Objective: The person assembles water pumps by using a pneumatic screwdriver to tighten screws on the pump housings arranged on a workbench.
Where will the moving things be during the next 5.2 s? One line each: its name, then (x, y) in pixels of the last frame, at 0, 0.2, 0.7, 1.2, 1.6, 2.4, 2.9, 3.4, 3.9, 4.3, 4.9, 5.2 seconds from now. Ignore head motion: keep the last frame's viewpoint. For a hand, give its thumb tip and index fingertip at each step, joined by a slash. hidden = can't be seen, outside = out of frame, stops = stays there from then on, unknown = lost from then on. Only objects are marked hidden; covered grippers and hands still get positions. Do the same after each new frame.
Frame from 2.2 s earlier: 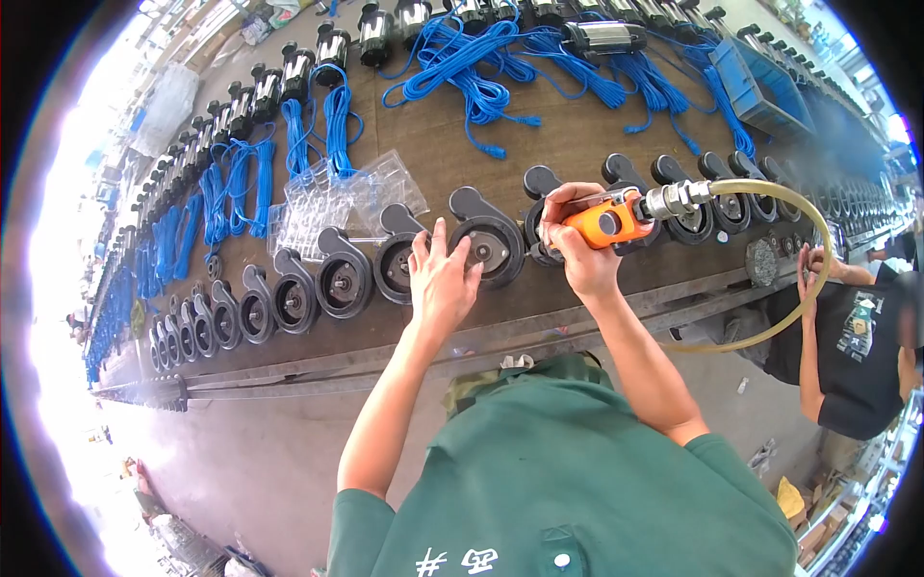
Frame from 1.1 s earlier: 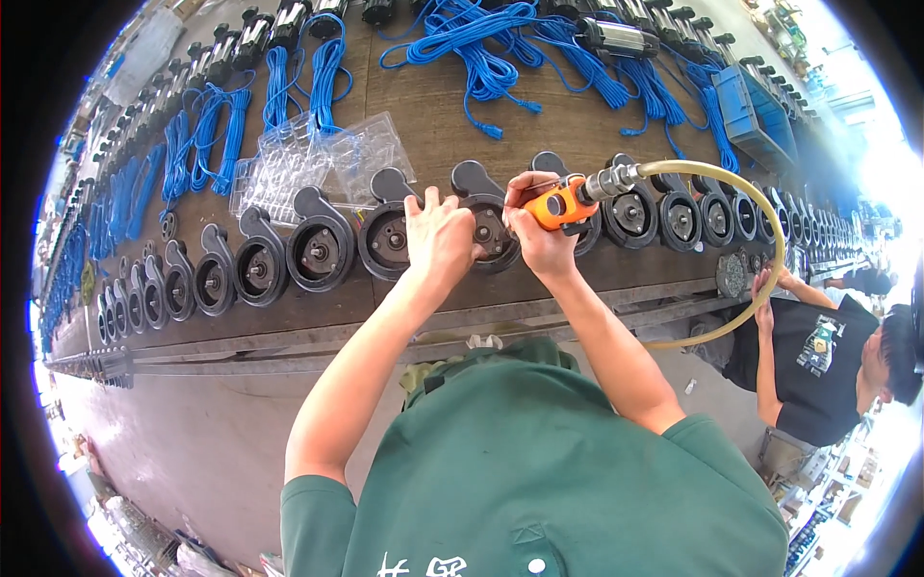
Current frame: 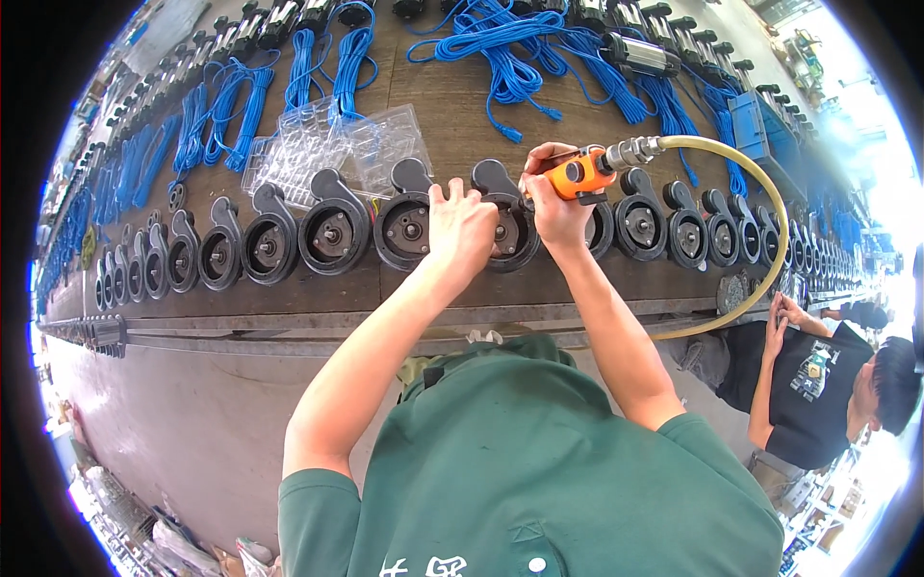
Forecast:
orange pneumatic screwdriver with air hose: (580, 173) (583, 172) (580, 174) (554, 170) (588, 199) (582, 220) (586, 216) (585, 220) (586, 219) (572, 235) (575, 230) (577, 226)
left hand: (490, 250)/(478, 229) (490, 250)/(478, 229) (491, 249)/(479, 228) (491, 248)/(477, 230) (492, 250)/(476, 229) (493, 246)/(485, 225) (493, 243)/(484, 225) (495, 243)/(485, 225) (490, 240)/(486, 220) (494, 264)/(482, 259) (490, 247)/(484, 239) (490, 245)/(482, 239)
right hand: (526, 174)/(538, 157) (530, 173)/(541, 155) (525, 176)/(538, 157) (507, 178)/(509, 161) (529, 204)/(538, 180) (525, 223)/(533, 201) (531, 218)/(540, 194) (532, 220)/(540, 198) (532, 219)/(539, 196) (519, 236)/(525, 214) (524, 231)/(529, 211) (527, 229)/(532, 210)

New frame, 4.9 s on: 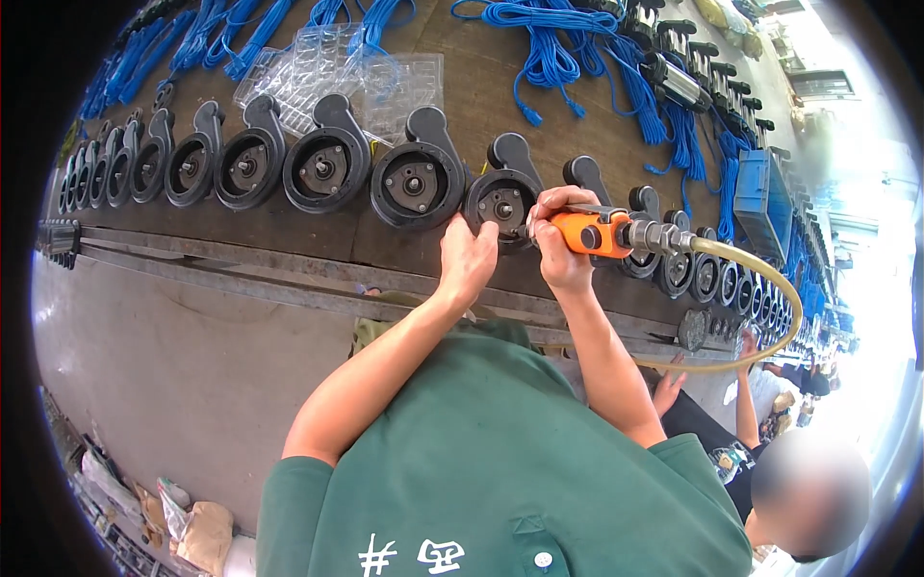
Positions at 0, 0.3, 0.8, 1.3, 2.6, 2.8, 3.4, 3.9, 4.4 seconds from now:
orange pneumatic screwdriver with air hose: (592, 232) (596, 229) (589, 183) (579, 180) (554, 184) (551, 178) (604, 222) (585, 238) (627, 208)
left hand: (487, 224)/(481, 213) (489, 222)/(479, 213) (491, 221)/(480, 210) (489, 223)/(477, 213) (489, 220)/(475, 204) (489, 218)/(477, 204) (488, 220)/(478, 209) (488, 221)/(479, 213) (512, 227)/(504, 214)
right hand: (539, 218)/(551, 199) (543, 217)/(555, 199) (531, 174)/(538, 147) (518, 173)/(529, 148) (493, 184)/(504, 165) (495, 181)/(505, 157) (550, 211)/(564, 185) (528, 226)/(539, 208) (572, 187)/(588, 158)

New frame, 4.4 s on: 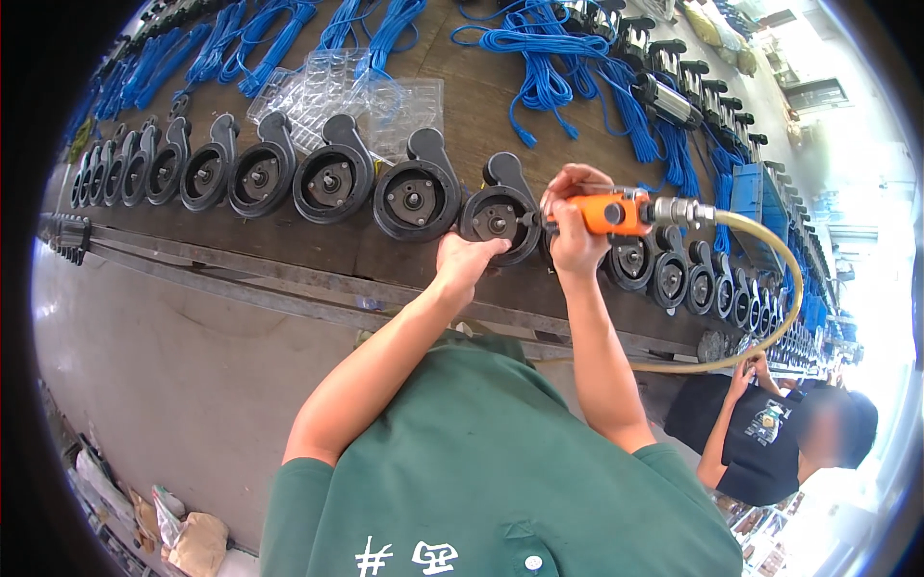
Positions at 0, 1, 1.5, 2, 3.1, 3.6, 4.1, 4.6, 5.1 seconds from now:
orange pneumatic screwdriver with air hose: (611, 215) (561, 173) (579, 171) (625, 200) (677, 261) (662, 238) (660, 222) stops
left hand: (506, 242)/(499, 230) (504, 262)/(487, 265) (652, 191)/(624, 130) (509, 167)/(506, 168) (549, 255)/(555, 218) (553, 257)/(547, 229) stops
right hand: (558, 198)/(572, 169) (515, 177)/(522, 153) (525, 177)/(530, 157) (568, 178)/(587, 150) (645, 238)/(658, 222) (622, 216)/(637, 205) (619, 206)/(632, 196) stops

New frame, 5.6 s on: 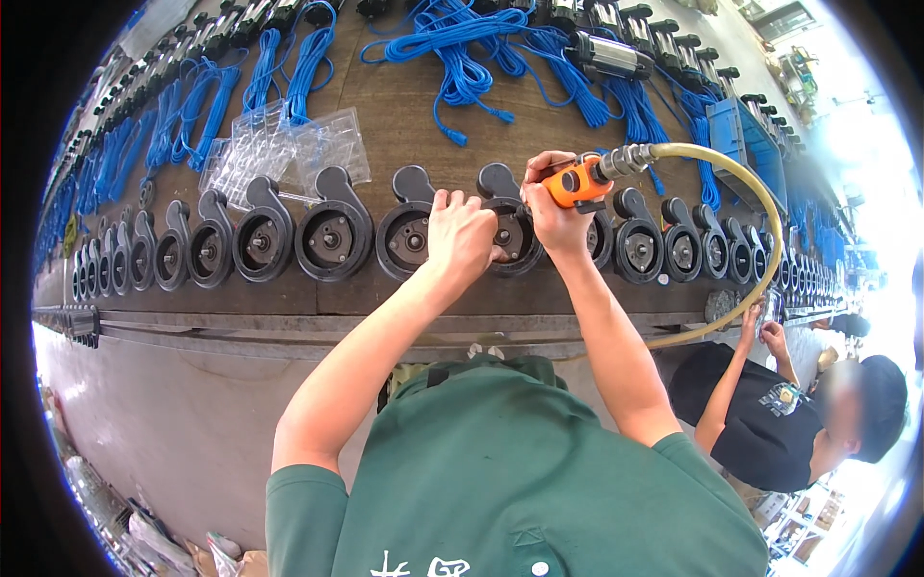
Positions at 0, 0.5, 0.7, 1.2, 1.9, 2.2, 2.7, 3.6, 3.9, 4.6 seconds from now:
orange pneumatic screwdriver with air hose: (579, 182) (567, 172) (567, 175) (597, 219) (579, 239) (608, 224) (584, 238) (575, 227) (564, 195) (552, 189)
left hand: (497, 254)/(484, 230) (498, 253)/(483, 229) (497, 252)/(483, 228) (498, 250)/(486, 228) (504, 250)/(486, 225) (499, 253)/(485, 229) (498, 235)/(490, 213) (499, 247)/(496, 246) stops
right hand: (526, 183)/(535, 166) (517, 177)/(529, 160) (518, 179)/(526, 160) (541, 218)/(550, 199) (526, 236)/(534, 215) (552, 222)/(561, 196) (529, 235)/(538, 214) (524, 229)/(530, 210) (505, 201)/(509, 177) (496, 197)/(502, 173)

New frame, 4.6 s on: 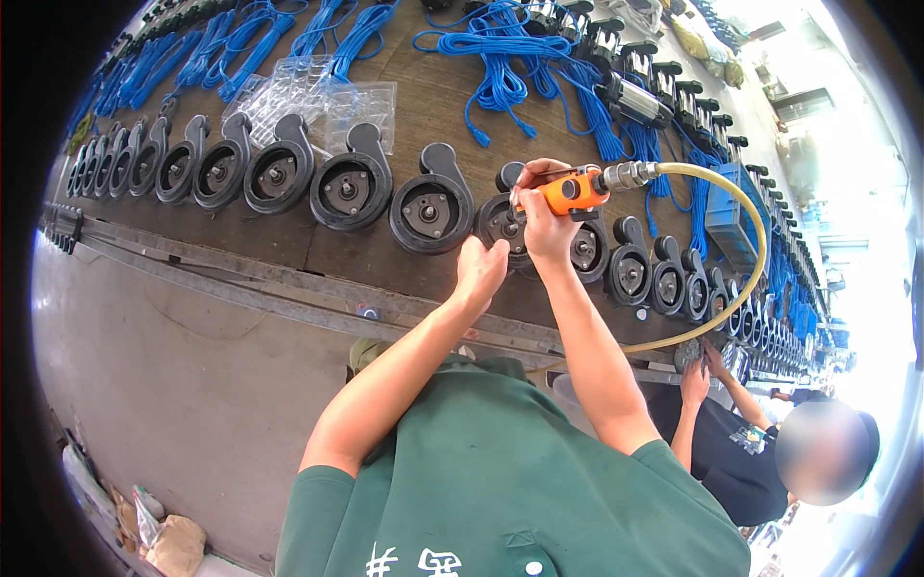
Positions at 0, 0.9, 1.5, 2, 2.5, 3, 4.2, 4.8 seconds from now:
orange pneumatic screwdriver with air hose: (575, 192) (560, 188) (566, 183) (606, 225) (585, 238) (612, 189) (696, 283) (686, 288)
left hand: (500, 244)/(500, 244) (503, 244)/(492, 251) (501, 245)/(496, 240) (504, 242)/(502, 243) (501, 247)/(494, 244) (500, 244)/(499, 238) (562, 249)/(568, 228) (563, 254)/(563, 228)
right hand: (522, 187)/(533, 167) (508, 191)/(517, 174) (516, 185)/(525, 161) (556, 217)/(565, 196) (536, 234)/(544, 210) (564, 180)/(575, 160) (664, 254)/(681, 242) (660, 262)/(677, 253)

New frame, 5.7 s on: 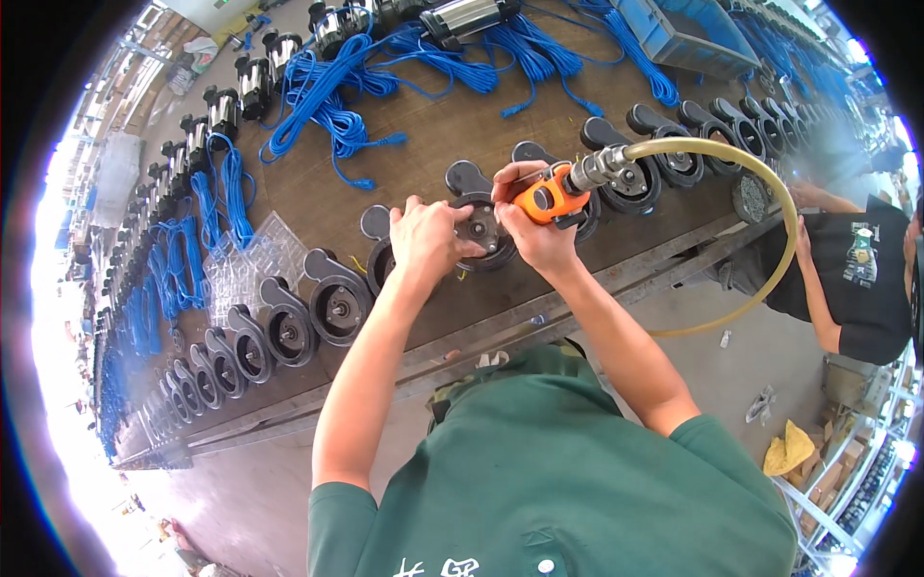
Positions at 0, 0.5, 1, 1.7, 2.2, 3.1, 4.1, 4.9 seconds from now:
orange pneumatic screwdriver with air hose: (553, 196) (554, 193) (555, 157) (548, 153) (544, 152) (513, 148) (550, 190) (547, 199)
left hand: (475, 257)/(466, 213) (473, 253)/(473, 211) (476, 252)/(466, 228) (477, 251)/(475, 219) (479, 252)/(474, 219) (480, 246)/(468, 225) (481, 245)/(470, 223) (485, 246)/(492, 256)
right hand: (500, 204)/(501, 179) (498, 202)/(501, 178) (496, 167)/(504, 143) (493, 167)/(497, 152) (488, 167)/(493, 146) (471, 171)/(466, 150) (496, 207)/(498, 185) (491, 216)/(493, 194)

